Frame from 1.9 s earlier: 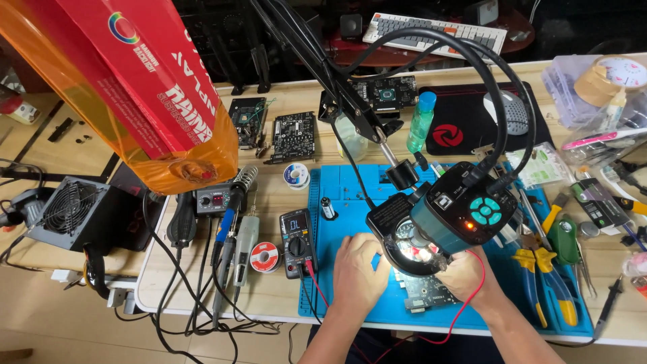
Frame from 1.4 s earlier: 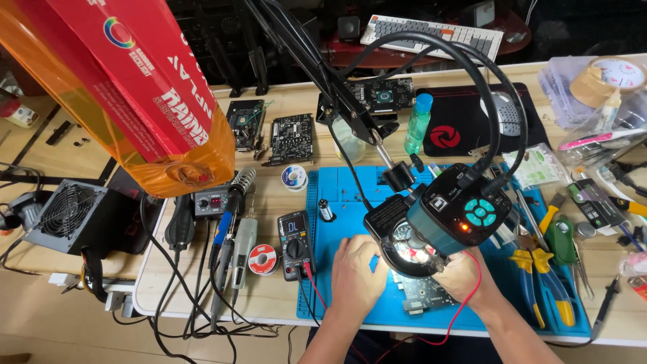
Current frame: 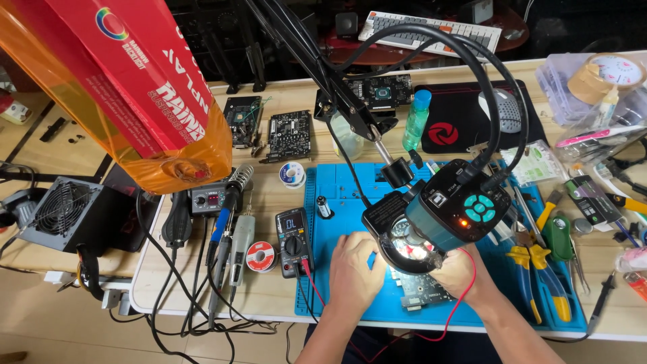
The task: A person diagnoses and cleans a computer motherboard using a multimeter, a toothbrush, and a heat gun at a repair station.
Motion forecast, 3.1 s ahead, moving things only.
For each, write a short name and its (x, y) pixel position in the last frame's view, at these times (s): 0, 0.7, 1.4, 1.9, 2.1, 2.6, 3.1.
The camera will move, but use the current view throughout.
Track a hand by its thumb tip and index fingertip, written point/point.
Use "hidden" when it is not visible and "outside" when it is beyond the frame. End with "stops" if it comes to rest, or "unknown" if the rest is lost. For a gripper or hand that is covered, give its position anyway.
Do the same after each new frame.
red multimeter probe: (431, 249) (430, 249) (433, 247) (515, 296) (539, 348) outside outside
left hand: (374, 254)/(376, 258) (373, 255)/(376, 257) (373, 256)/(376, 257) (375, 256)/(378, 247) (373, 261)/(377, 245) (381, 306)/(377, 279) outside
right hand: (434, 257)/(426, 260) (435, 258)/(428, 262) (442, 263)/(435, 266) (518, 300)/(512, 287) (531, 351)/(522, 342) outside outside

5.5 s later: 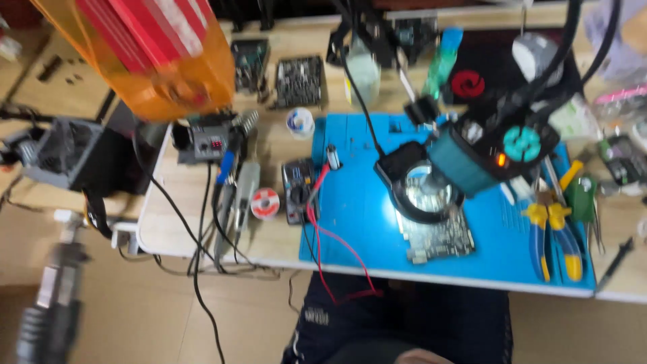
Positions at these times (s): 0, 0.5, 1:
black heat gun handpiece: hidden (467, 343) (570, 301)

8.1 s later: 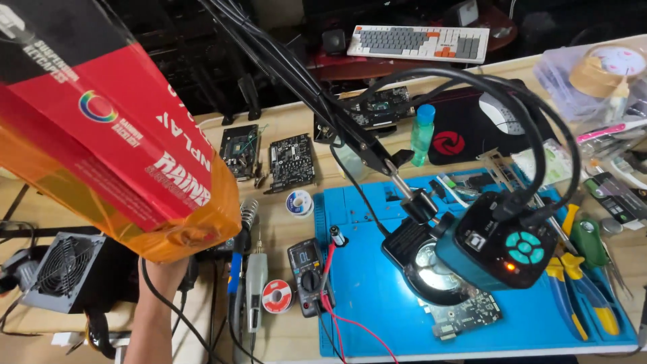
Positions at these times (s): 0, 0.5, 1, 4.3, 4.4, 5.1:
left hand: (187, 223)/(183, 218) (144, 280)/(125, 264) outside outside outside (347, 250)/(314, 225)

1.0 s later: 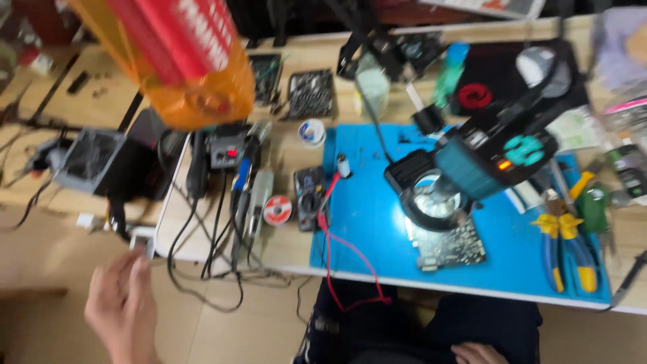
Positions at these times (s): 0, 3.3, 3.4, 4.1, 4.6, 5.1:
small black-and-white tube: (343, 166) (343, 166) (343, 166) (343, 166) (339, 164) (379, 226)
left hand: (140, 263)/(138, 251) (376, 347)/(395, 355) (399, 345)/(415, 346) (351, 178)/(323, 148) (347, 168)/(329, 162) (385, 233)/(383, 220)
right hand: (458, 357)/(450, 343) (501, 201)/(502, 189) (523, 205)/(521, 204) (455, 360)/(450, 356) (525, 351)/(520, 343) (602, 220)/(597, 218)

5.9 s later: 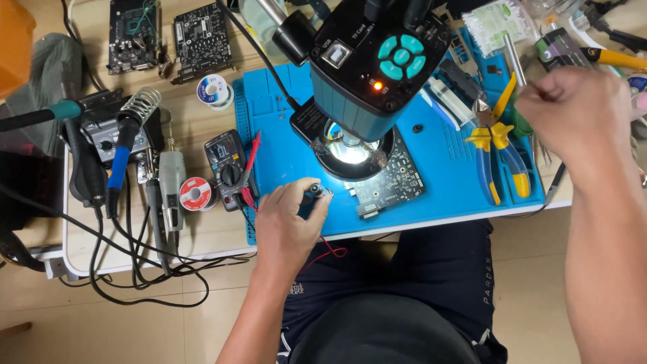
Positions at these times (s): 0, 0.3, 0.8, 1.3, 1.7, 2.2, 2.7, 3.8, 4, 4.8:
small black-and-white tube: (312, 195) (310, 185) (313, 184) (317, 183) (317, 183) (317, 183) (314, 179) (332, 234) stops
silver precision knife: (517, 65) (580, 142) (498, 250) (439, 288) (440, 296) (522, 292) (483, 305) (426, 265) stops
left hand: (327, 197)/(317, 183) (323, 191)/(313, 179) (327, 192)/(312, 173) (392, 288)/(388, 268) (387, 293)/(382, 296) (296, 242)/(305, 248) (324, 187)/(313, 166) (347, 240)/(335, 220) stops
right hand: (526, 93)/(527, 115) (546, 167)/(538, 161) (456, 254)/(457, 246) (400, 286)/(400, 283) (409, 304)/(400, 295) (491, 291)/(480, 281) (462, 303)/(446, 290) (400, 265)/(399, 251) stops

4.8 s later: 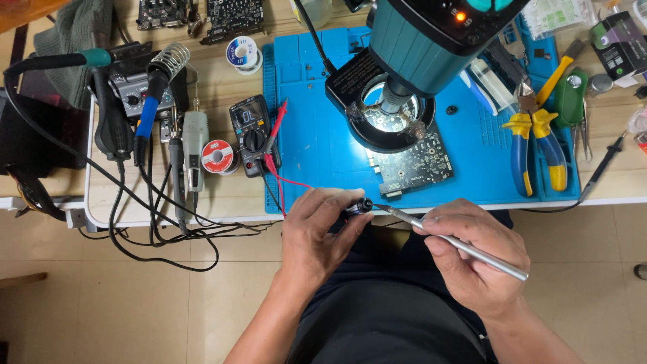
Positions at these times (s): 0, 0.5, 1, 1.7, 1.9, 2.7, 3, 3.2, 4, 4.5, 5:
small black-and-white tube: (359, 207) (352, 203) (290, 105) outside outside (280, 8) stops
silver precision knife: (457, 243) (469, 231) (512, 234) (541, 265) (537, 256) (443, 165) (441, 153) (439, 154) stops
left hand: (371, 214)/(362, 194) (365, 209)/(355, 188) (302, 107)/(291, 88) (279, 4)/(274, 10) (283, 11)/(273, 18) (339, 133)/(331, 122) (356, 153)/(350, 136) (354, 152)/(350, 133) (349, 148)/(353, 141) stops
right hand: (429, 241)/(428, 226) (448, 233)/(439, 219) (505, 234)/(494, 225) (537, 264)/(525, 256) (526, 252)/(519, 237) (418, 148)/(418, 148) (417, 148)/(422, 152) (414, 150)/(422, 156) (415, 152)/(425, 162) stops

